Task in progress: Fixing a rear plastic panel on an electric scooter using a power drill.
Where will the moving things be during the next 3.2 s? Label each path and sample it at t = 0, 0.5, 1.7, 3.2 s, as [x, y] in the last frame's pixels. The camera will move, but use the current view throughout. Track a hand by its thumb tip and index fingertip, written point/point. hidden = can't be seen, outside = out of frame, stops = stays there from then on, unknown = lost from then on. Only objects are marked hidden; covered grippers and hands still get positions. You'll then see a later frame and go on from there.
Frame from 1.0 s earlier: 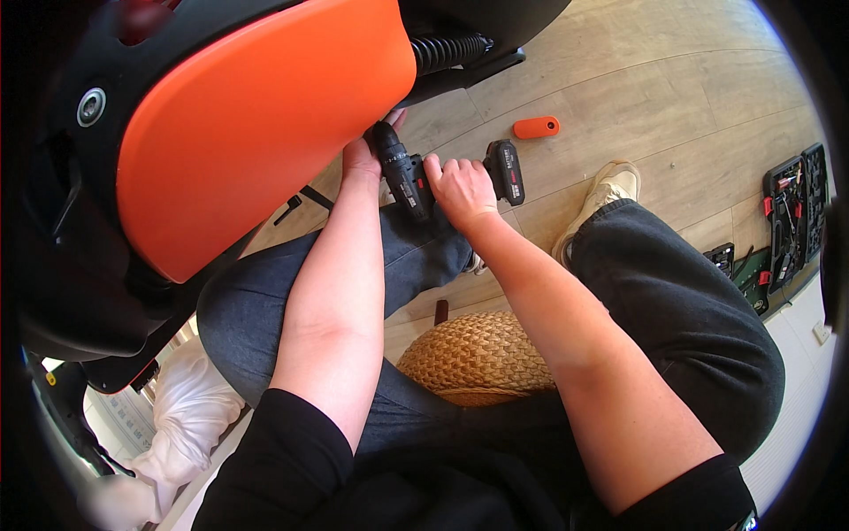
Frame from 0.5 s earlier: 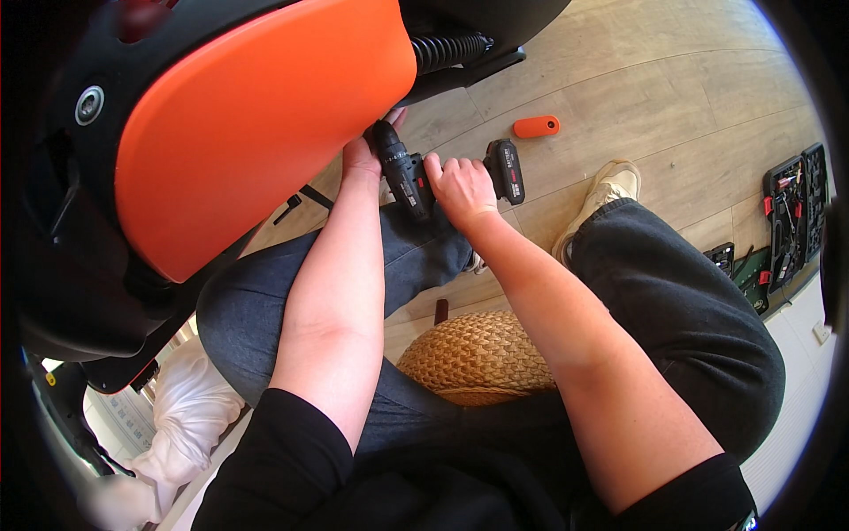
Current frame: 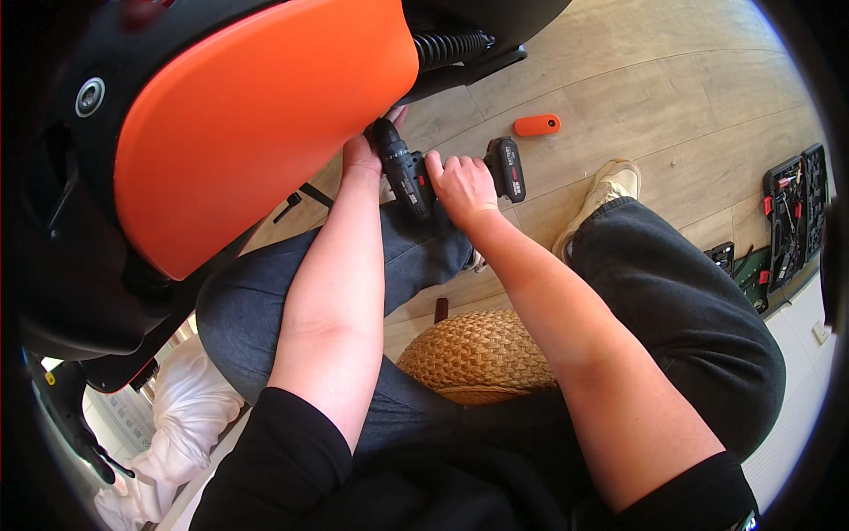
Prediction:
black cordless power drill: [419, 178] [419, 178] [416, 179] [483, 198]
long black plastic panel: [459, 76] [459, 76] [459, 75] [489, 118]
left hand: [358, 100]/[368, 90] [354, 99]/[369, 89] [359, 101]/[367, 91] [432, 124]/[439, 126]
right hand: [441, 174]/[441, 162] [440, 174]/[439, 164] [440, 176]/[434, 156] [499, 200]/[500, 180]

